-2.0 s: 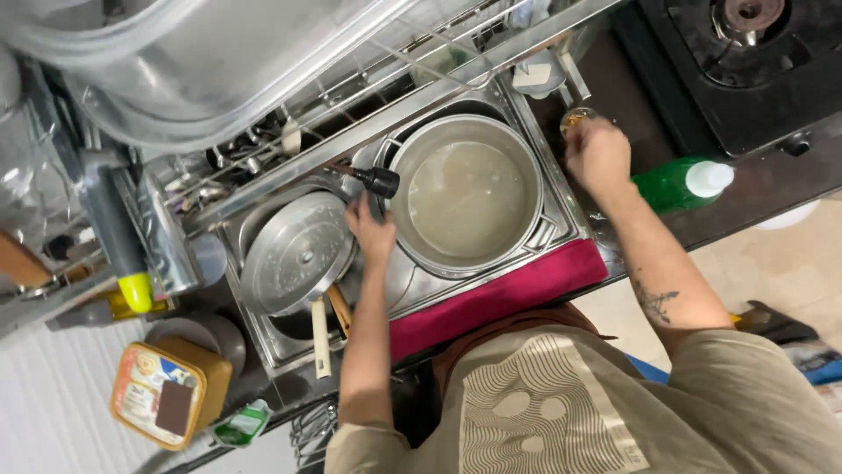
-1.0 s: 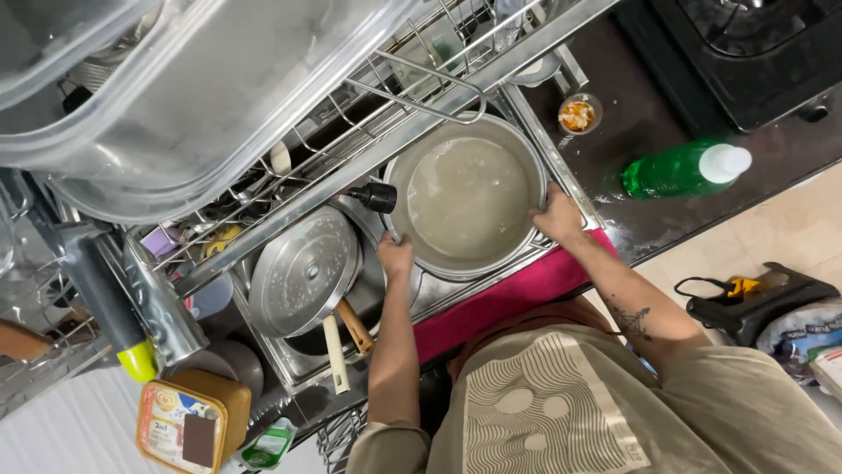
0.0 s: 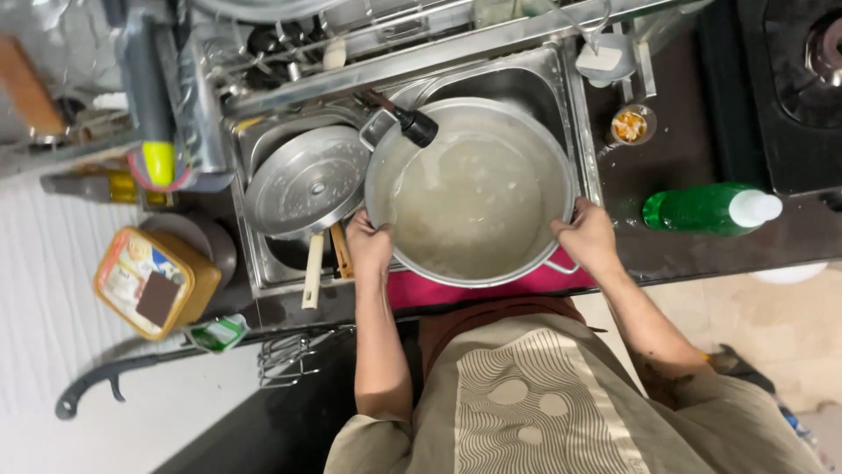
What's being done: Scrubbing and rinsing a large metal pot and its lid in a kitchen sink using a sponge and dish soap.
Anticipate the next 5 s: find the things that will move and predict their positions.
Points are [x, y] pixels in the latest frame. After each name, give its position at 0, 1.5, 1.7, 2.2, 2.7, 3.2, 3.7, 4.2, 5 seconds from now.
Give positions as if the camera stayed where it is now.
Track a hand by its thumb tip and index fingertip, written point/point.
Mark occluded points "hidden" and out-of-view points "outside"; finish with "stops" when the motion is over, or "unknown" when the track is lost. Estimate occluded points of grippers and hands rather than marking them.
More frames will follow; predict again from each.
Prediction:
large metal pot: [470, 192] [389, 245] [387, 246] [390, 244] [391, 247] [389, 250] [389, 251] [362, 278] [374, 268]
left hand: [387, 230]/[388, 218] [306, 280]/[302, 282] [304, 281]/[299, 284] [311, 275]/[304, 280] [305, 285]/[308, 273] [302, 290]/[300, 282] [299, 295]/[302, 277] [297, 298]/[296, 285] [287, 270]/[289, 280]
right hand: [552, 223]/[564, 213] [478, 247]/[484, 224] [467, 230]/[473, 200] [446, 184]/[441, 177] [388, 173]/[423, 173] [405, 181]/[421, 178] [405, 184]/[411, 171] [434, 224]/[406, 204] [371, 299]/[353, 308]

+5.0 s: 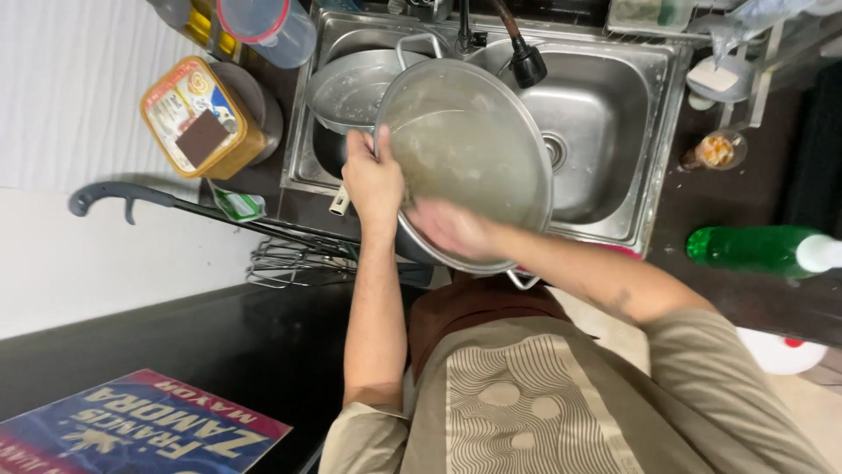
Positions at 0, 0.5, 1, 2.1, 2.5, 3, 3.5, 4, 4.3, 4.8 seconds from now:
large metal pot: [463, 166] [463, 174] [464, 174] [458, 183] [461, 179] [462, 179] [463, 176] [463, 176] [458, 174] [461, 168]
left hand: [382, 133]/[376, 146] [378, 143]/[381, 136] [383, 140]/[378, 125] [377, 148]/[370, 128] [377, 146]/[371, 128] [380, 145]/[375, 133] [381, 143]/[375, 129] [377, 146]/[369, 123] [376, 143]/[371, 130] [375, 139]/[374, 124]
right hand: [433, 205]/[411, 208] [431, 73]/[391, 103] [487, 267]/[470, 261] [516, 137]/[468, 121] [481, 135]/[452, 113] [479, 121]/[471, 110] [470, 120]/[460, 112] [457, 127]/[410, 116] [507, 160]/[493, 144] [478, 242]/[481, 245]

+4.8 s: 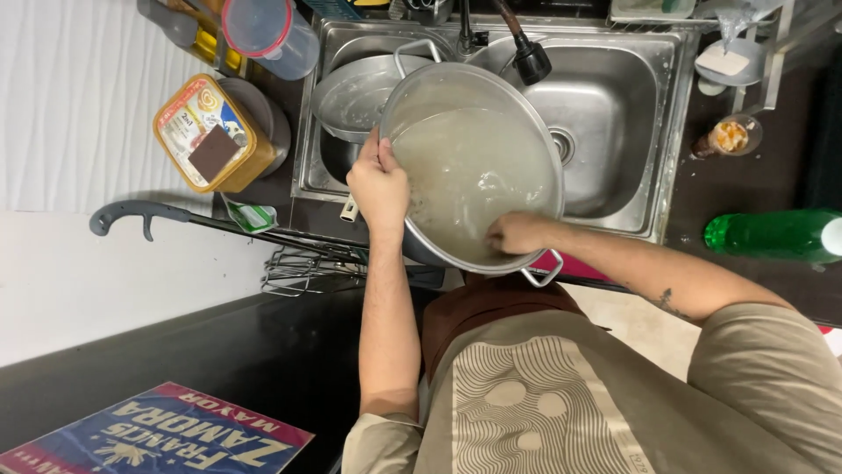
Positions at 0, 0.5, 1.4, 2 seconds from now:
left hand: [383, 145]/[381, 130] [383, 141]/[382, 132] [392, 153]/[386, 133] [391, 160]/[383, 141]
right hand: [490, 242]/[493, 245] [437, 62]/[408, 104] [462, 257]/[460, 264] [400, 204]/[392, 175]

